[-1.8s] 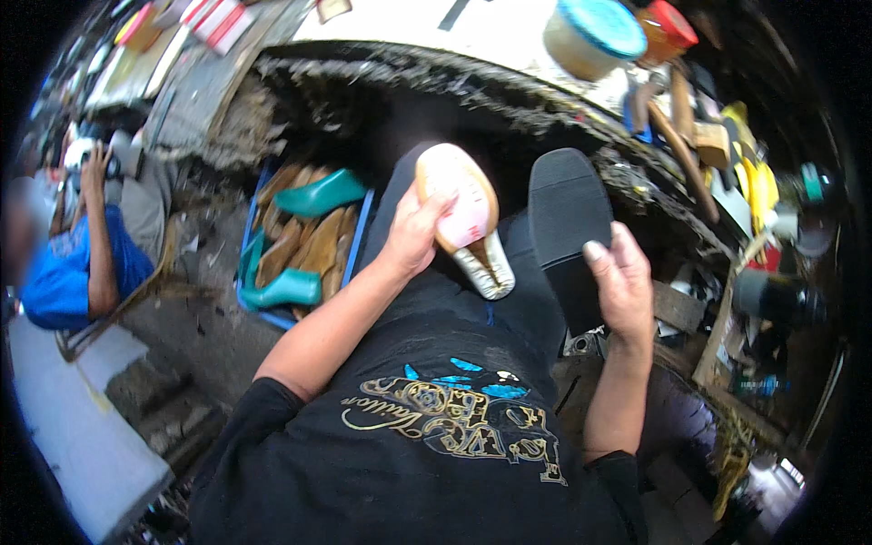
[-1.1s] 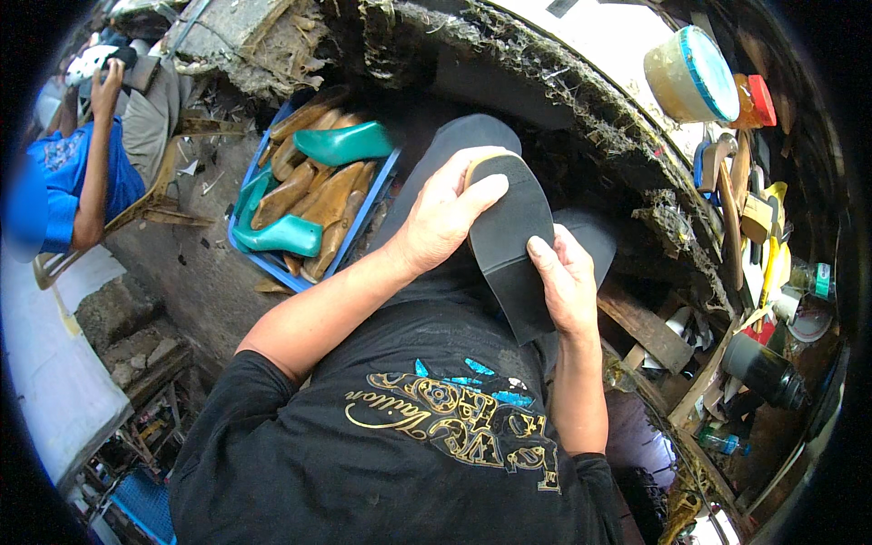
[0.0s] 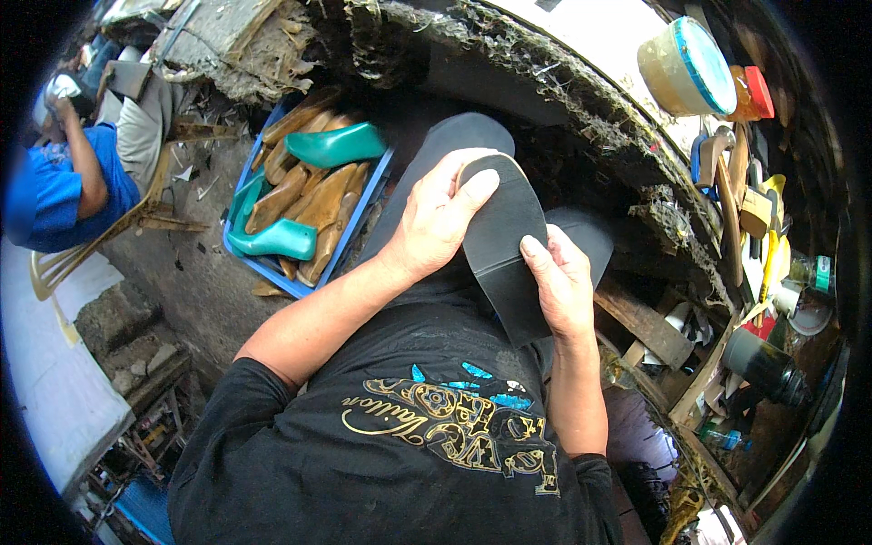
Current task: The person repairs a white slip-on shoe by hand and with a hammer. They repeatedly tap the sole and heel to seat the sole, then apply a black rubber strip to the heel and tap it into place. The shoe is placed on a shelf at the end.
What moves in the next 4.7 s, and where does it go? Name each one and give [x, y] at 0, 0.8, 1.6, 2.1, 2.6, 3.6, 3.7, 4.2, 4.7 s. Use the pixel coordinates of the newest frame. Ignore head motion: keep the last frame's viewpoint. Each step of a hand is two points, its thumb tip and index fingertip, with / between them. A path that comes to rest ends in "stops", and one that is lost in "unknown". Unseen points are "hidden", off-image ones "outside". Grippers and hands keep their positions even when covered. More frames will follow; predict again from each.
white wedge shoe on a green last: [471, 163] [479, 166] [517, 235] [534, 248] [533, 245] [533, 246] [532, 248] [536, 247] [541, 242]
black rubber sole: [507, 248] [490, 254] [486, 259] [507, 282] [516, 284] [515, 272] [514, 273] [522, 274] [529, 277]
left hand: [490, 181]/[496, 161] [473, 160]/[468, 155] [466, 215]/[473, 205] [494, 269]/[507, 244] [499, 269]/[507, 242] [510, 256]/[515, 240] [511, 258]/[516, 240] [521, 257]/[529, 238] [525, 257]/[531, 243]
right hand: [528, 240]/[516, 226] [519, 239]/[498, 226] [493, 284]/[478, 279] [514, 300]/[511, 296] [524, 292]/[520, 298] [523, 295]/[508, 301] [526, 296]/[508, 301] [544, 293]/[508, 301] [547, 285]/[562, 271]

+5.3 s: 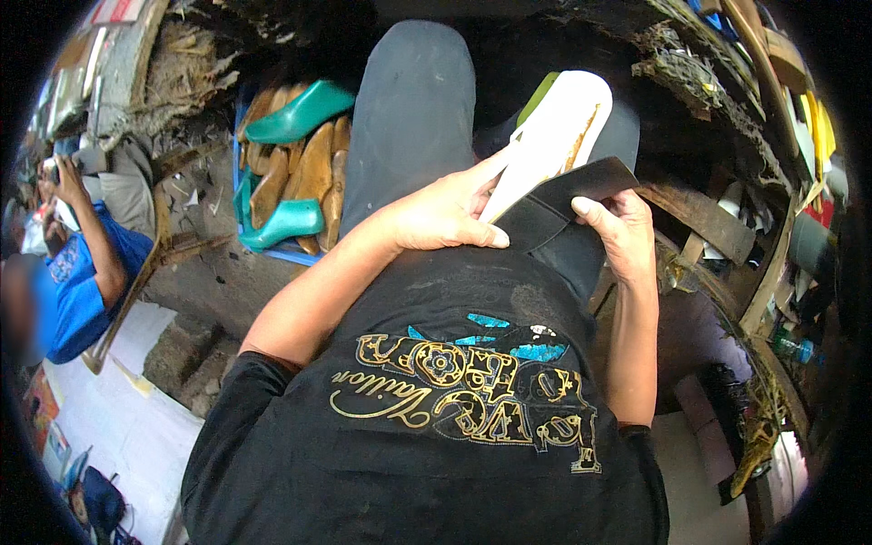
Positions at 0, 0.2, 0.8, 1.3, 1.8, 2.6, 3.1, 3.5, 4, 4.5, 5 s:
white wedge shoe on a green last: [540, 153] [544, 152] [544, 147] [541, 142] [535, 144] [530, 145] [526, 143] [526, 145] [520, 139] [526, 131] [530, 134]
black rubber sole: [556, 207] [559, 208] [552, 203] [550, 194] [531, 180] [524, 174] [521, 173] [522, 172] [528, 180] stops
left hand: [508, 250]/[530, 153] [512, 250]/[529, 157] [514, 215]/[523, 158] [531, 187]/[535, 150] [517, 161]/[529, 154] [528, 192]/[524, 158] [531, 206]/[519, 161] [530, 206]/[516, 160] [529, 223]/[521, 153] [518, 164]/[517, 143] [530, 160]/[532, 130]
right hand: [574, 203]/[580, 186] [583, 211]/[588, 192] [586, 197]/[599, 215] [580, 185]/[586, 199] [555, 214]/[565, 222] [556, 200]/[541, 213] [553, 208]/[541, 218] [551, 207]/[542, 217] [556, 194]/[549, 215] [557, 184]/[553, 211] [556, 167]/[561, 196]

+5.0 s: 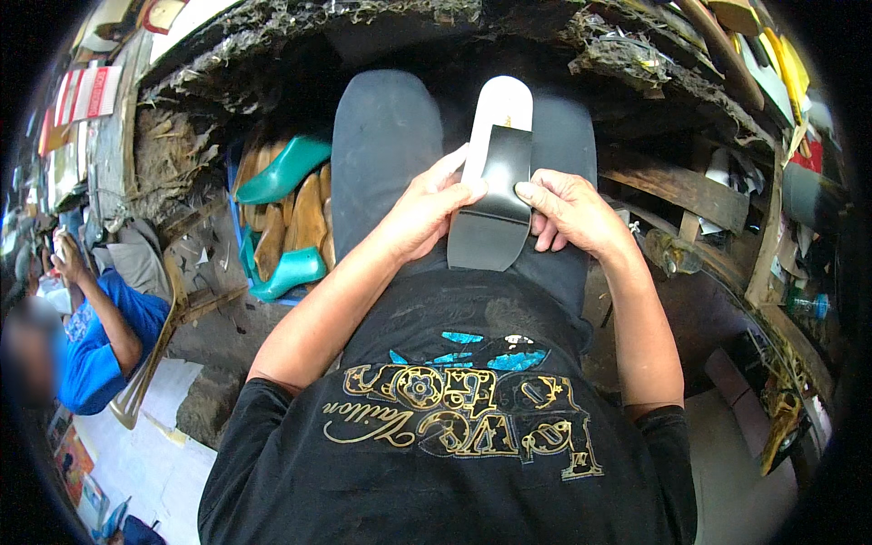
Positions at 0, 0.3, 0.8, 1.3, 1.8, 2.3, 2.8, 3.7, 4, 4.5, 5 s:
white wedge shoe on a green last: [488, 157] [492, 161] [495, 165] [492, 167] [490, 165] [498, 145] [475, 144] [473, 137] [464, 138] [467, 126] [461, 124]
black rubber sole: [496, 202] [494, 202] [495, 202] [491, 202] [487, 196] [517, 180] [510, 139] [503, 129] [501, 111] [504, 94] [502, 89]
cobbler's hammer with wooden handle: [711, 35] [711, 35] [711, 35] [711, 35] [711, 35] outside [728, 22] [654, 175] [658, 183] [648, 192] [617, 183]
left hand: [488, 185]/[493, 151] [491, 177]/[490, 141] [488, 163]/[488, 136] [489, 148]/[495, 133] [479, 130]/[481, 137] [465, 86]/[420, 60] [424, 183]/[396, 114] [409, 170]/[376, 103] [407, 150]/[392, 102] [407, 125]/[396, 87] [413, 130]/[404, 95]
right hand: [518, 184]/[531, 210] [518, 176]/[531, 200] [511, 166]/[522, 181] [506, 146]/[522, 166] [507, 127]/[524, 161] [683, 20]/[694, 2] [719, 77]/[732, 56] [625, 178]/[628, 186] [625, 185]/[627, 194] [625, 190]/[634, 189] [611, 174]/[619, 165]

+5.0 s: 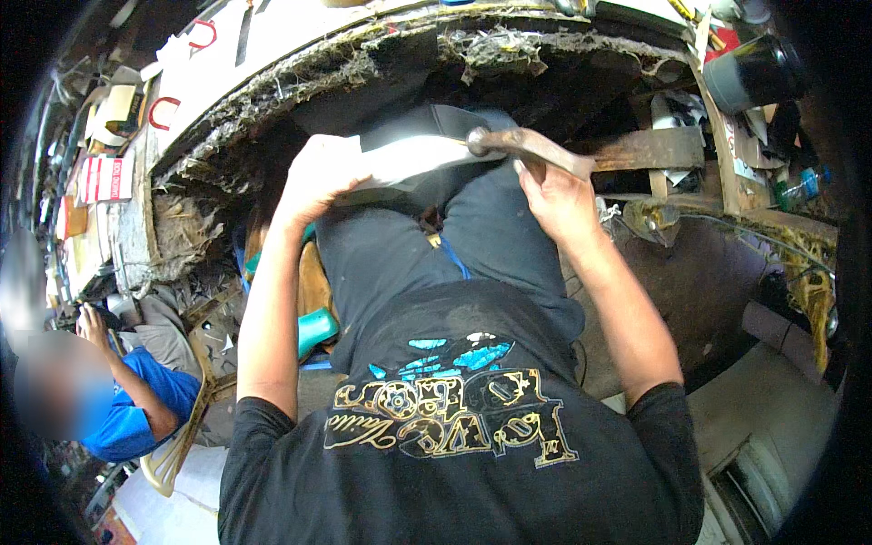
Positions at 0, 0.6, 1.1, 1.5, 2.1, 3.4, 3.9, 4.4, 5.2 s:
white wedge shoe on a green last: [406, 161] [400, 167] [398, 171] [406, 176] [416, 190] [432, 214] [427, 212] [432, 210] [346, 182]
black rubber sole: [429, 121] [421, 131] [422, 137] [436, 148] [451, 184] [454, 177] [455, 176] [461, 176] [366, 170]
cobbler's hammer with wooden handle: [534, 154] [455, 136] [466, 151] [459, 158] [480, 140] [517, 139] [554, 49] [488, 71] [567, 81]
left hand: [369, 176]/[356, 151] [384, 189]/[371, 157] [387, 199]/[368, 165] [394, 213]/[369, 173] [399, 230]/[368, 191] [369, 107]/[411, 119] [361, 106]/[415, 123] [363, 109]/[422, 123] [415, 230]/[337, 125]
right hand: [534, 152]/[542, 143] [464, 127]/[459, 124] [469, 152]/[455, 140] [472, 164]/[422, 156] [489, 154]/[466, 138] [512, 136]/[519, 126] [506, 88]/[514, 94] [473, 108]/[494, 105] [513, 122]/[521, 122]

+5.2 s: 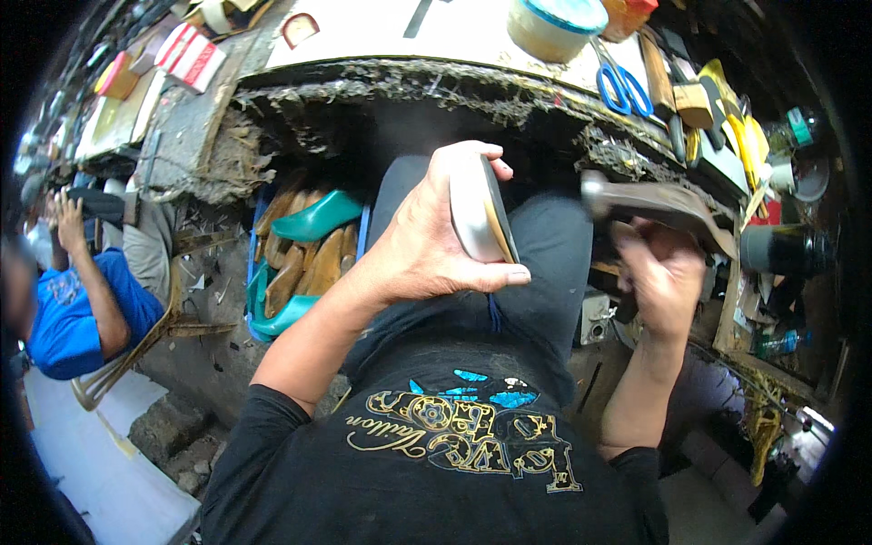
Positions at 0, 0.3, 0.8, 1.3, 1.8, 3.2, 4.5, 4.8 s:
white wedge shoe on a green last: [477, 211] [464, 219] [421, 252] [422, 262] [421, 259] [414, 259] [481, 259] [511, 277]
black rubber sole: [500, 211] [485, 216] hidden hidden hidden hidden [500, 233] [538, 269]
cobbler's hammer with wooden handle: [659, 214] [616, 203] [565, 188] [563, 137] [542, 182] [527, 201] [598, 226] [607, 264]
left hand: [515, 280]/[494, 158] [499, 274]/[479, 168] [429, 129]/[433, 147] [419, 149]/[429, 168] [410, 151]/[425, 171] [393, 146]/[420, 168] [454, 136]/[529, 170] [482, 333]/[474, 266]
right hand: [620, 232]/[624, 234] [582, 220]/[584, 205] [549, 210]/[552, 188] [515, 170]/[519, 169] [521, 203]/[522, 188] [497, 225]/[500, 207] [572, 217]/[565, 226] [589, 244]/[595, 251]

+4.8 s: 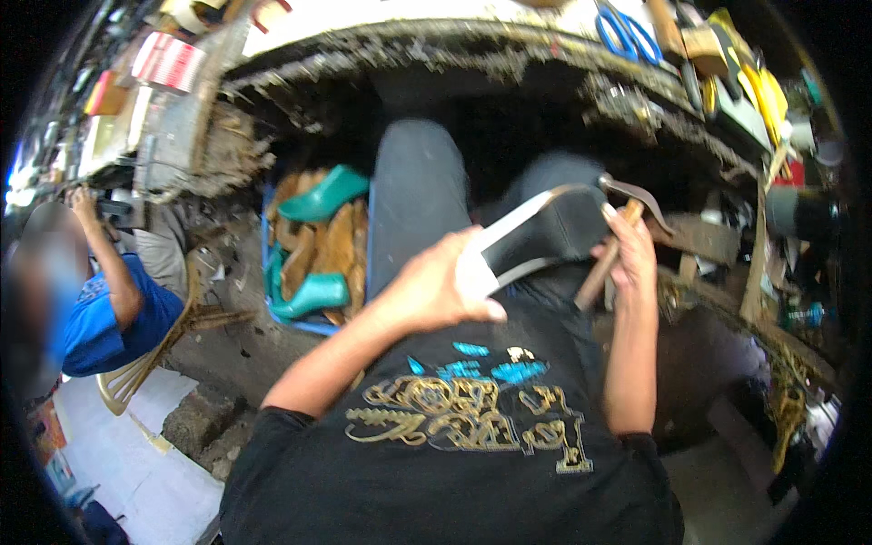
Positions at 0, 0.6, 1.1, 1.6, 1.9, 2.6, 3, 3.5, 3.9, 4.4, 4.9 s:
white wedge shoe on a green last: [525, 241] [490, 165] [489, 176] [492, 173] [474, 160] [472, 156] [510, 172] [502, 179] [502, 176] [493, 174] [495, 178]
black rubber sole: [552, 232] [535, 157] [521, 173] [516, 171] [501, 158] [501, 157] [535, 166] [526, 176] [530, 176] [519, 172] [527, 171]
cobbler's hammer with wooden handle: [627, 225] [584, 208] [639, 158] [631, 194] [608, 198] [568, 177] [579, 170] [605, 174] [640, 192] [625, 201] [662, 205]
left hand: [495, 303]/[484, 232] [461, 203]/[455, 154] [451, 214]/[437, 155] [427, 205]/[426, 170] [424, 190]/[409, 138] [432, 191]/[423, 145] [474, 205]/[481, 145] [471, 205]/[474, 149] [471, 206]/[473, 145] [457, 209]/[437, 152] [461, 210]/[446, 165]
right hand: [606, 203]/[613, 211] [561, 216]/[545, 179] [614, 165]/[624, 168] [609, 204]/[611, 204] [594, 220]/[601, 213] [559, 206]/[565, 196] [578, 203]/[586, 200] [601, 179]/[603, 170] [620, 201]/[628, 193] [610, 214]/[620, 205] [624, 203]/[627, 182]

